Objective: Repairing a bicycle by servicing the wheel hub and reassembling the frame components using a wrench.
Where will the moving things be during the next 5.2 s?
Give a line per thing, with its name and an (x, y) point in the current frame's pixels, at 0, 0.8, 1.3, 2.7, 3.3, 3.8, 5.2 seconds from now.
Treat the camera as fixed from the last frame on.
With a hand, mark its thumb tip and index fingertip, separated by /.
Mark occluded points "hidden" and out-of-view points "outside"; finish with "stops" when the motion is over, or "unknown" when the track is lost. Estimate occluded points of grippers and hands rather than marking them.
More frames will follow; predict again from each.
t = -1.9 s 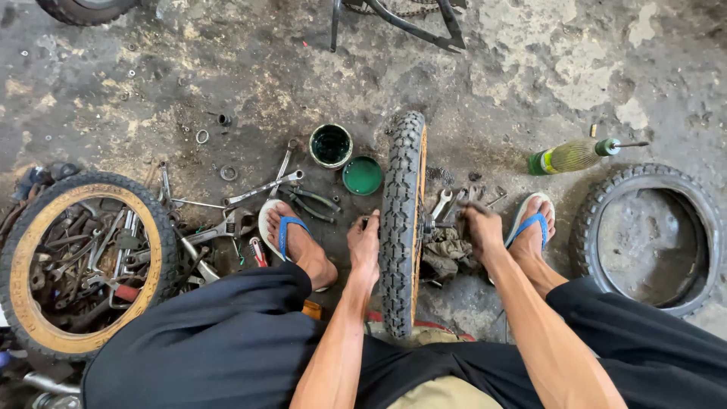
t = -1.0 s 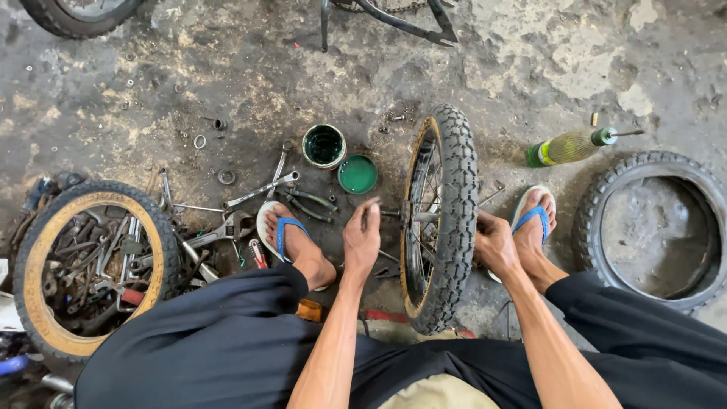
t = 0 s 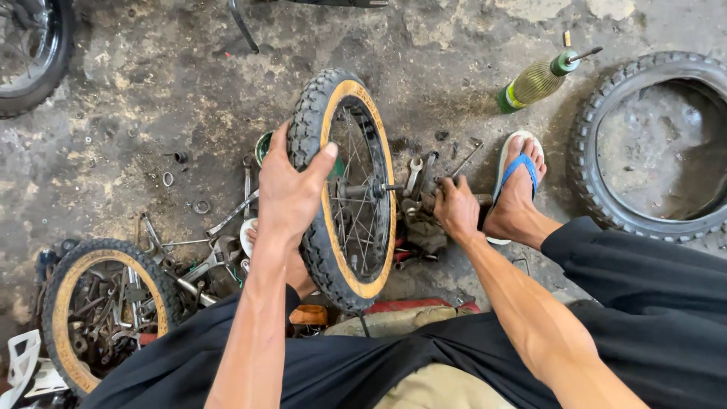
small spoked bicycle wheel with tan-wall tire: (343, 191) (344, 198) (336, 204) (340, 203) (339, 203) (339, 207) (345, 205)
small axle nut: hidden (444, 183) (422, 190) (418, 196) (419, 196) hidden (420, 204)
left hand: (338, 151)/(304, 121) (346, 149)/(315, 121) (342, 161)/(308, 130) (355, 174)/(321, 137) (355, 174)/(320, 136) (358, 176)/(325, 136) (366, 179)/(332, 141)
right hand: (439, 193)/(441, 186) (437, 180)/(438, 182) (429, 191)/(431, 189) (423, 205)/(421, 192) (422, 203)/(421, 195) (433, 191)/(437, 215) (414, 212)/(421, 197)

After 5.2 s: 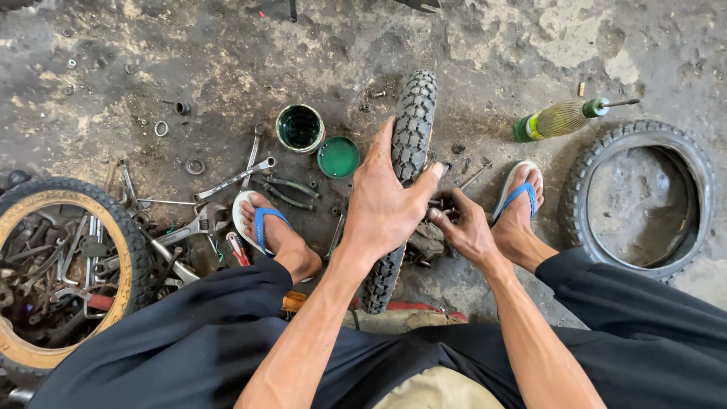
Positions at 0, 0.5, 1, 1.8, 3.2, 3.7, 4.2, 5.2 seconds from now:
small spoked bicycle wheel with tan-wall tire: (401, 191) (402, 191) (397, 190) (382, 189) (373, 191) (347, 192) (352, 186) (374, 197)
small axle nut: (435, 204) (433, 203) (430, 201) (424, 200) (426, 203) (416, 202) (415, 195) (415, 205)
left hand: (439, 169)/(396, 121) (440, 168)/(398, 118) (436, 166)/(392, 115) (351, 177)/(353, 186) (317, 194)/(316, 188) (274, 202)/(232, 187) (264, 190)/(249, 185) (325, 195)/(343, 188)
right hand: (429, 212)/(436, 198) (443, 194)/(443, 222) (434, 207)/(429, 201) (426, 211)/(431, 202) (434, 191)/(437, 228) (418, 197)/(427, 222) (421, 187)/(429, 219) (423, 194)/(433, 222)

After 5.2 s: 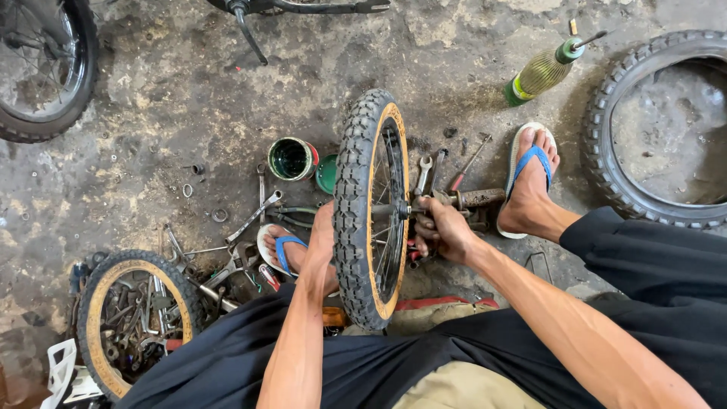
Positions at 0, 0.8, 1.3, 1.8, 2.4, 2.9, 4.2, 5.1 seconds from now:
silver open-end wrench: (423, 176) (423, 176) (423, 176) (423, 176) (423, 176) (423, 176) (423, 176) (427, 162)
left hand: (331, 219)/(345, 209) (326, 228)/(334, 203) (343, 220)/(353, 212) (341, 215)/(355, 210) (342, 217)/(350, 218) (342, 212)/(346, 231) (342, 214)/(345, 224) (345, 215)/(356, 215)
right hand: (419, 196)/(433, 222) (415, 213)/(425, 209) (415, 216)/(423, 213) (414, 214)/(422, 207) (415, 225)/(422, 236) (417, 204)/(430, 231) (426, 226)/(426, 202) (425, 185)/(435, 182)

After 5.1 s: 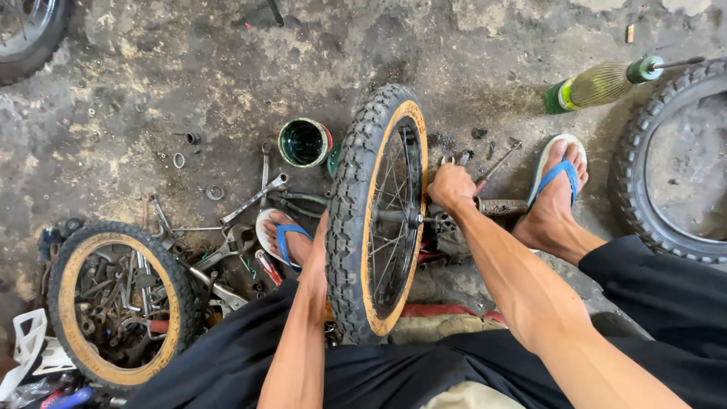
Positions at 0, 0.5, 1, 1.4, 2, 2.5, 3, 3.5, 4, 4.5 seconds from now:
small spoked bicycle wheel with tan-wall tire: (377, 214) (389, 221) (368, 222) (361, 216) (375, 202) (385, 209) (394, 208) (393, 211) (387, 212) (381, 221)
silver open-end wrench: (445, 166) hidden hidden hidden (458, 214) (377, 339) (334, 331) (330, 302) (408, 192) (336, 323)
left hand: (356, 217)/(366, 216) (284, 216)/(277, 222) (272, 197)/(265, 200) (291, 196)/(287, 198) (337, 205)/(338, 207) (354, 206)/(361, 212) (353, 207)/(362, 215) (352, 210)/(359, 216) (347, 211)/(356, 215) (346, 216)/(353, 221)
right hand: (437, 187)/(447, 184) (436, 170)/(450, 157) (436, 168)/(453, 151) (428, 173)/(451, 154) (461, 197)/(460, 188) (443, 297)/(444, 290) (412, 286)/(406, 278) (402, 266)/(398, 255) (419, 153)/(425, 145) (415, 313)/(396, 285)

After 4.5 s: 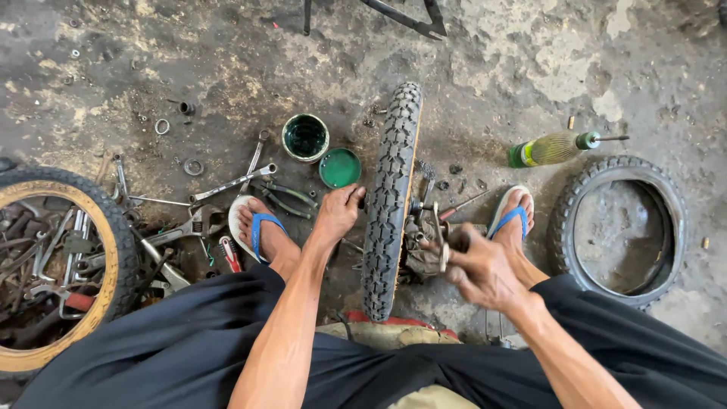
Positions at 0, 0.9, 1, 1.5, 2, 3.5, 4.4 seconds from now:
silver open-end wrench: (440, 236) (446, 171) (435, 187) (445, 232) (432, 262) (433, 299) (439, 272)
left hand: (361, 190)/(362, 198) (360, 194)/(360, 199) (359, 194)/(361, 200) (355, 197)/(357, 195) (355, 196)/(359, 202) (349, 198)/(359, 200) (345, 198)/(356, 204)
right hand: (448, 270)/(423, 249) (451, 166)/(440, 153) (436, 174)/(436, 203) (434, 259)/(421, 222) (435, 236)/(421, 289) (429, 277)/(430, 302) (427, 203)/(429, 224)

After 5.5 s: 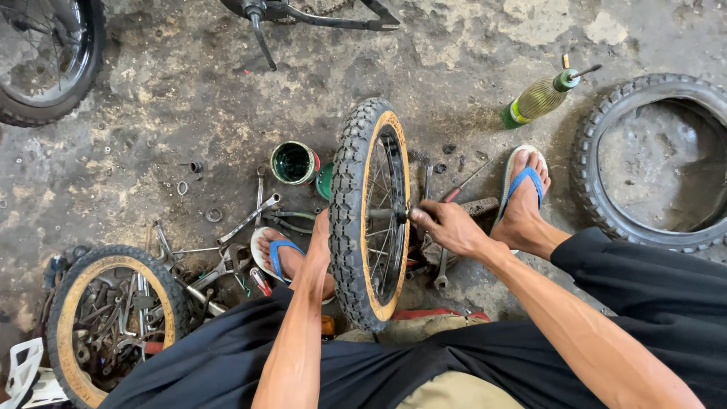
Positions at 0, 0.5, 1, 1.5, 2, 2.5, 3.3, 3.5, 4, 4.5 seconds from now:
left hand: (341, 230)/(356, 215) (346, 228)/(357, 217) (337, 215)/(352, 213) (344, 216)/(355, 217) (340, 223)/(348, 215) (334, 215)/(347, 209) (339, 216)/(352, 215) (338, 214)/(347, 205) (341, 217)/(347, 207) (344, 212)/(353, 213)
right hand: (412, 211)/(421, 225) (414, 222)/(421, 220) (409, 211)/(418, 233) (413, 207)/(423, 240) (413, 211)/(423, 240) (409, 225)/(416, 215) (409, 222)/(420, 219) (413, 210)/(424, 237) (415, 208)/(425, 234) (411, 210)/(417, 233)

